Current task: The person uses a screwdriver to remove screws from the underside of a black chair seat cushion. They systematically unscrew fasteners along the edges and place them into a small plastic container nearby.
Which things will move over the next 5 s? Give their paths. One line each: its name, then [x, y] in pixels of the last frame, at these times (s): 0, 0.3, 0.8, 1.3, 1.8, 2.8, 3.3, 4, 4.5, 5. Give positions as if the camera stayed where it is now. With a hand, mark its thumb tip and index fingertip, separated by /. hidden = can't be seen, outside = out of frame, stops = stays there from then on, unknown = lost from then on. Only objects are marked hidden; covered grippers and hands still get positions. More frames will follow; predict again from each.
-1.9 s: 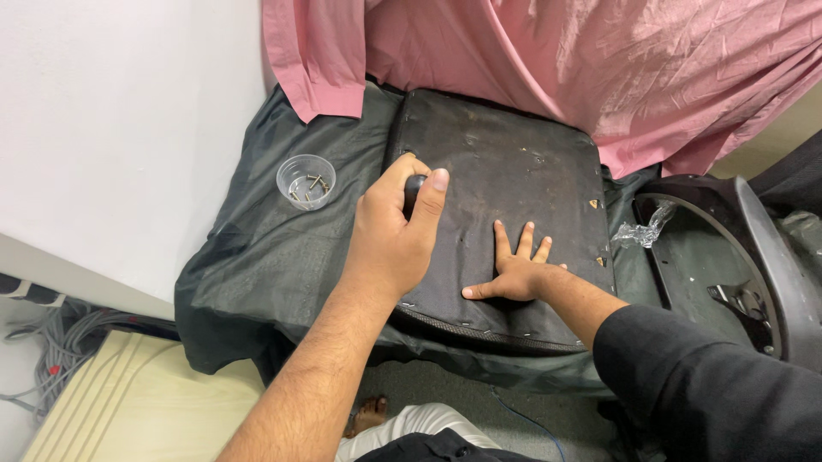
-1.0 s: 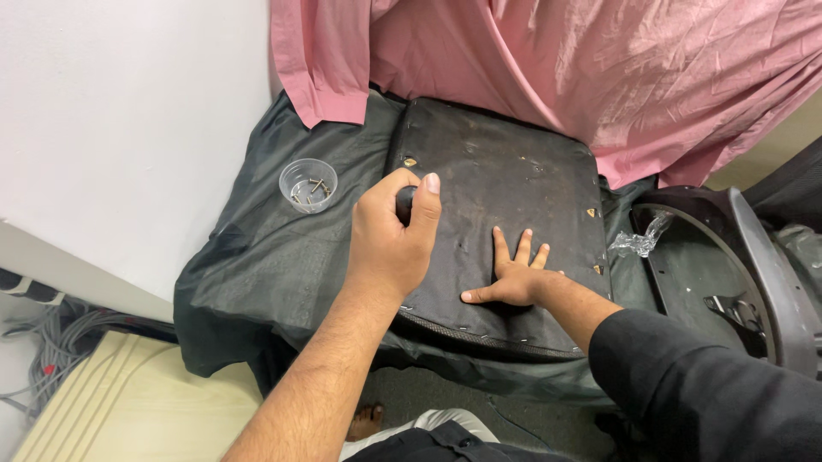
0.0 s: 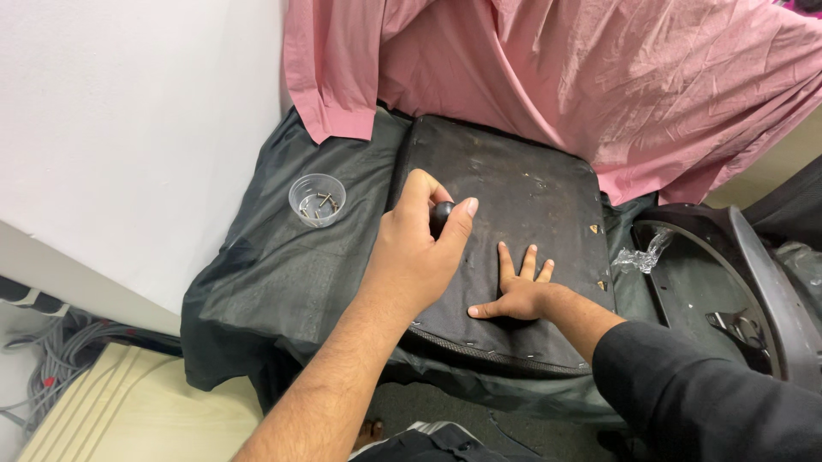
black-handled screwdriver: [439, 217] [430, 211] [438, 209] [453, 226] [441, 227] [441, 225] [434, 222] [438, 231] [442, 229] [450, 231]
left hand: [468, 201]/[441, 208] [457, 196]/[441, 206] [464, 196]/[452, 211] [479, 208]/[465, 226] [469, 225]/[456, 246] [465, 224]/[465, 229] [473, 226]/[435, 224] [487, 244]/[428, 235] [477, 245]/[461, 229] [483, 247]/[472, 225]

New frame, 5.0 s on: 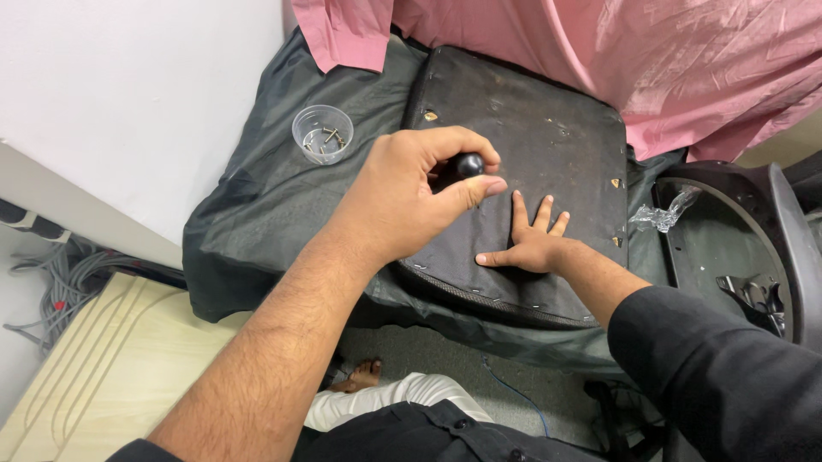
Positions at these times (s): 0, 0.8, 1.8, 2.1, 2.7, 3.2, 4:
black-handled screwdriver: [462, 168] [462, 177] [433, 152] [456, 174] [447, 159] [434, 169] [454, 180]
left hand: [498, 187]/[488, 162] [504, 179]/[469, 177] [476, 141]/[452, 180] [500, 160]/[470, 192] [489, 143]/[469, 187] [473, 159]/[459, 204] [490, 163]/[467, 201]

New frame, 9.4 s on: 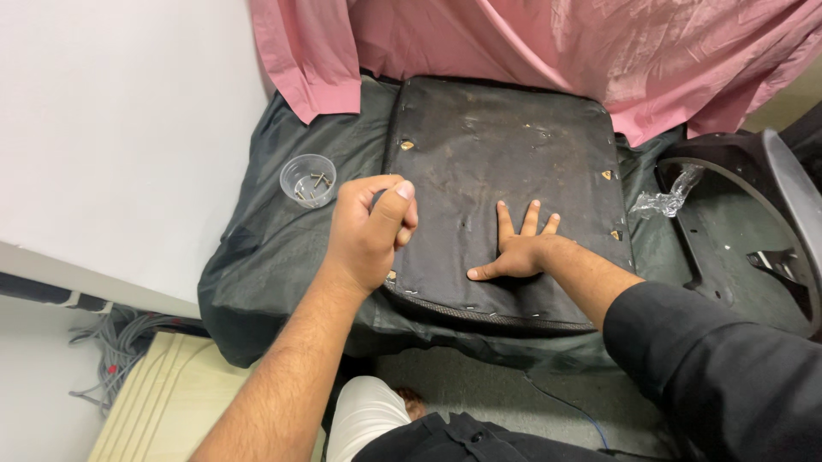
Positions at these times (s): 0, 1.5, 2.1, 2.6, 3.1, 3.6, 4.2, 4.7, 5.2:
black-handled screwdriver: [378, 199] [375, 199] [357, 229] [359, 196] [378, 191] [347, 186] [372, 191] [354, 192] [372, 200]
left hand: [409, 187]/[408, 227] [399, 172]/[395, 197] [380, 206]/[383, 227] [384, 171]/[386, 198] [402, 171]/[402, 193] [368, 153]/[371, 179] [399, 170]/[400, 194] [381, 171]/[385, 199] [404, 196]/[397, 219]

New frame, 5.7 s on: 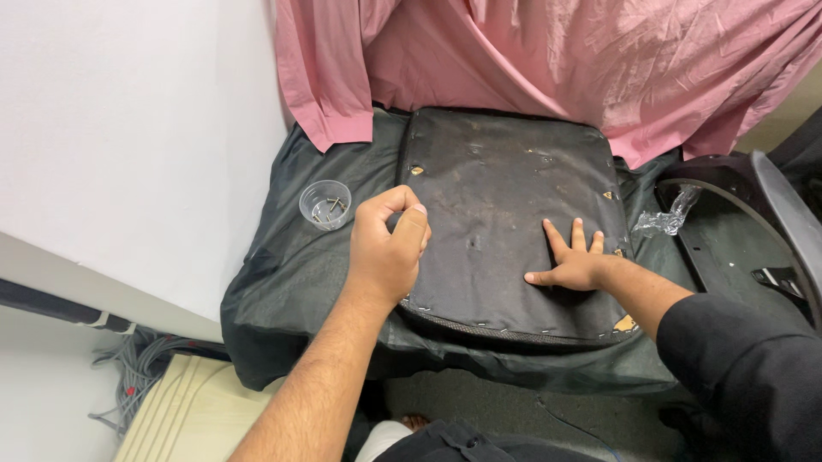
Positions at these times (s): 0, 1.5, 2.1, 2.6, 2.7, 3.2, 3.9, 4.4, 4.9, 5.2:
black-handled screwdriver: [394, 221] [394, 221] [388, 219] [391, 219] [399, 222] [402, 213] [390, 203] [363, 188] [382, 207] [385, 207]
left hand: [422, 213]/[418, 237] [417, 203]/[424, 228] [413, 191]/[420, 227] [418, 196]/[420, 231] [422, 199]/[424, 233] [423, 184]/[423, 215] [417, 178]/[406, 197] [396, 171]/[389, 187] [414, 191]/[404, 205] [416, 191]/[407, 205]

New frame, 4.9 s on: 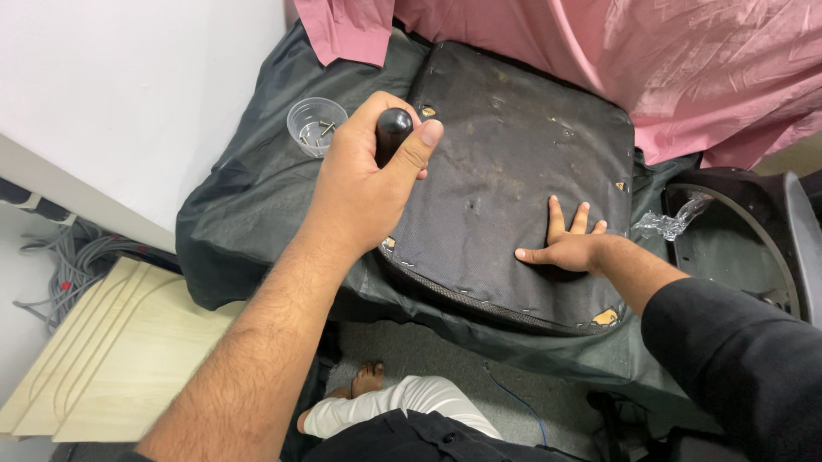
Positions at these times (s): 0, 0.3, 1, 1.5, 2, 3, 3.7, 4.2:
black-handled screwdriver: [392, 135] [396, 136] [419, 146] [414, 143] [426, 149] [407, 144] [463, 170] [424, 156]
left hand: [439, 126]/[418, 141] [440, 126]/[422, 142] [454, 143]/[433, 151] [451, 140]/[434, 151] [466, 134]/[433, 165] [443, 123]/[417, 169] [500, 161]/[469, 190] [457, 131]/[452, 154]

